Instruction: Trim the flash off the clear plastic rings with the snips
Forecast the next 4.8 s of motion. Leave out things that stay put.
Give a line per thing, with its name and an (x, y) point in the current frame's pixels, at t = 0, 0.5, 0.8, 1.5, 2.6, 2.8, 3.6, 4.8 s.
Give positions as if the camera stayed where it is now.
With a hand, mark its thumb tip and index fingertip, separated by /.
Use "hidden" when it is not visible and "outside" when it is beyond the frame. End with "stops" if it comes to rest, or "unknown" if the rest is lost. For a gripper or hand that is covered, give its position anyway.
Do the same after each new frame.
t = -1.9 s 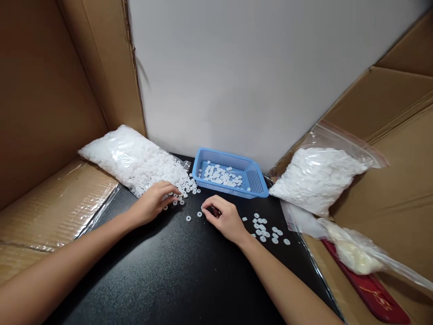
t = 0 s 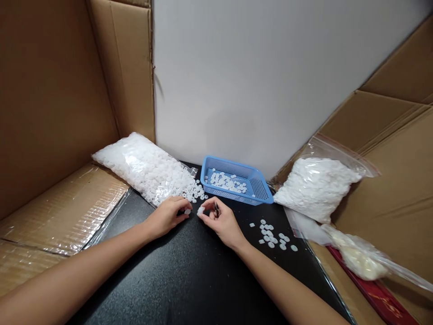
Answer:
small metal thread snips: (216, 209) (226, 215) (224, 220) (228, 224) stops
stack of clear plastic rings: (200, 211) (204, 215) (202, 217) (203, 223) (206, 224) (206, 226) (207, 227) (209, 228)
left hand: (191, 215)/(192, 214) (211, 211)/(213, 205) (205, 209)/(206, 206) (207, 213)/(207, 207) (209, 218)/(209, 207) (209, 214)/(211, 208) (211, 215)/(211, 212) (207, 218)/(213, 226)
right hand: (200, 213)/(203, 210) (204, 219)/(204, 214) (197, 226)/(202, 213) (199, 233)/(201, 217) (206, 232)/(205, 217) (205, 233)/(205, 219) (205, 239)/(206, 221) (208, 241)/(198, 217)

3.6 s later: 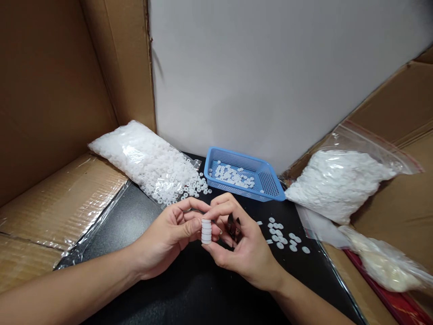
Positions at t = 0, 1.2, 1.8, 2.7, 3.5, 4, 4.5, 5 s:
small metal thread snips: (234, 228) (232, 233) (260, 207) (221, 216) (221, 220) (231, 221) (254, 213) (235, 219)
stack of clear plastic rings: (206, 231) (208, 233) (209, 229) (204, 217) (205, 220) (208, 222) (208, 228) (206, 223)
left hand: (212, 219)/(212, 213) (207, 223)/(215, 230) (208, 238)/(210, 216) (211, 229)/(208, 201) (212, 232)/(209, 204) (213, 237)/(208, 205) (209, 246)/(207, 200) (210, 243)/(204, 201)
right hand: (205, 243)/(206, 224) (207, 248)/(196, 219) (244, 200)/(219, 205) (232, 219)/(215, 199) (229, 222)/(212, 202) (236, 219)/(216, 197) (253, 205)/(238, 204) (237, 223)/(223, 198)

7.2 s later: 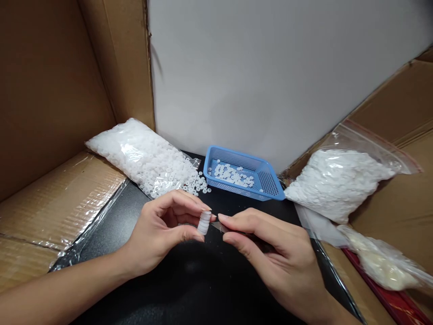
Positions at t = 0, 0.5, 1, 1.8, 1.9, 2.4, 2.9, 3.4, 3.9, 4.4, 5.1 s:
small metal thread snips: (225, 228) (222, 230) (221, 230) (233, 226) (238, 227) (256, 230) (229, 220) (242, 226) (240, 244) (234, 232) (224, 213)
stack of clear plastic rings: (204, 222) (205, 226) (206, 226) (205, 223) (205, 223) (207, 226) (208, 230) (207, 231) (206, 229) (209, 233) (205, 224)
left hand: (209, 238)/(203, 213) (209, 237)/(206, 219) (210, 238)/(205, 221) (211, 239)/(204, 216) (210, 240)/(204, 213) (212, 245)/(205, 205) (210, 242)/(215, 217) (212, 246)/(211, 206) (212, 245)/(210, 203) (214, 250)/(215, 204) (210, 231)/(220, 216)
right hand: (226, 232)/(218, 225) (223, 232)/(213, 226) (224, 233)/(214, 230) (237, 226)/(218, 215) (254, 213)/(237, 188) (226, 222)/(221, 216) (209, 228)/(215, 224) (210, 223)/(216, 231) (218, 230)/(212, 241) (215, 228)/(220, 244) (209, 219)/(211, 232)

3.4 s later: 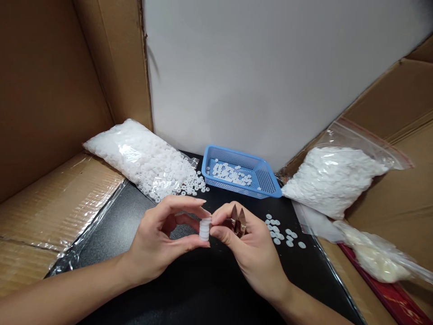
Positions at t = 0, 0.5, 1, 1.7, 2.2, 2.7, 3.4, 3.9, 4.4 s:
small metal thread snips: (238, 223) (237, 241) (231, 229) (221, 212) (256, 214) (305, 222) (284, 233) (269, 239) (278, 247)
stack of clear plastic rings: (204, 229) (203, 227) (206, 231) (202, 222) (197, 199) (221, 168) hidden hidden hidden
single clear plastic ring: hidden hidden hidden hidden (241, 211) (290, 220) hidden hidden hidden
stack of clear plastic rings: hidden hidden hidden hidden hidden hidden hidden (240, 237) (249, 243)
left hand: (210, 244)/(207, 204) (209, 242)/(207, 202) (211, 247)/(211, 202) (208, 229)/(217, 214) (200, 207)/(198, 208) (232, 166)/(232, 159) (203, 212)/(199, 210) (252, 245)/(243, 215) (259, 236)/(255, 215)
right hand: (207, 221)/(214, 228) (215, 228)/(209, 239) (212, 226)/(217, 241) (206, 218)/(208, 230) (239, 212)/(246, 216) (288, 214)/(293, 224) (268, 220)/(256, 218) (236, 245)/(235, 232) (240, 250)/(245, 240)

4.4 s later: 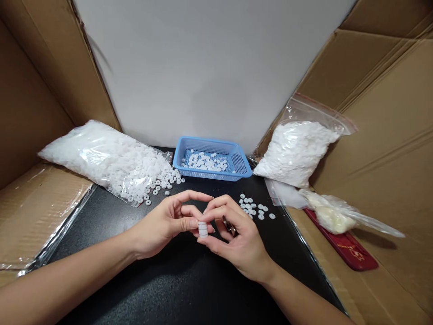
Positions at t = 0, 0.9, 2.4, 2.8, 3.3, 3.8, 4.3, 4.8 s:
small metal thread snips: (229, 227) (225, 227) (238, 219) (210, 217) (210, 221) (212, 220) (213, 220) (218, 214)
stack of clear plastic rings: (203, 228) (201, 229) (200, 219) (194, 209) (194, 210) (200, 212) stops
left hand: (207, 220)/(211, 202) (203, 227)/(200, 227) (204, 220)/(196, 216) (198, 211)/(191, 206) (200, 216)/(187, 217) (206, 217)/(193, 217) (206, 216)/(194, 217) (208, 217)/(200, 204)
right hand: (197, 236)/(200, 226) (201, 235)/(192, 221) (214, 217)/(212, 208) (213, 228)/(210, 195) (212, 227)/(204, 202) (215, 228)/(206, 200) (216, 227)/(204, 206) (226, 221)/(214, 196)

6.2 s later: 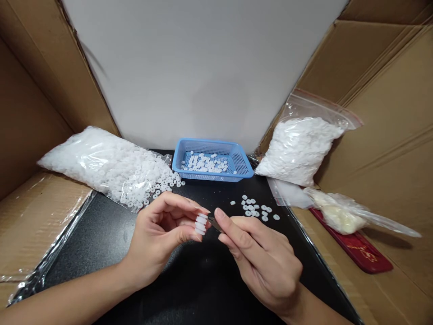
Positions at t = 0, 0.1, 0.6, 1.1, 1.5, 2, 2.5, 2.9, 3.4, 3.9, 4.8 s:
small metal thread snips: (218, 225) (218, 225) (217, 228) (217, 230) (217, 231) (232, 218) (234, 234) (220, 225) (216, 224) (216, 224) (214, 227)
stack of clear plastic rings: (201, 224) (202, 225) (205, 232) (205, 233) (205, 233) (207, 230) (209, 233) (205, 227) (202, 222) (203, 222) (205, 225)
left hand: (206, 231)/(195, 212) (209, 234)/(196, 213) (213, 245)/(198, 217) (212, 249)/(197, 218) (212, 248)/(197, 219) (210, 246)/(206, 213) (209, 245)/(212, 214) (213, 238)/(203, 205) (211, 231)/(200, 202) (212, 232)/(203, 202) (215, 236)/(203, 209)
right hand: (225, 231)/(219, 207) (225, 230)/(217, 207) (224, 233)/(218, 211) (230, 239)/(218, 217) (230, 241)/(215, 218) (230, 220)/(221, 198) (216, 249)/(220, 230) (226, 229)/(214, 209) (225, 227)/(210, 209) (227, 227)/(212, 210) (223, 229)/(211, 217)

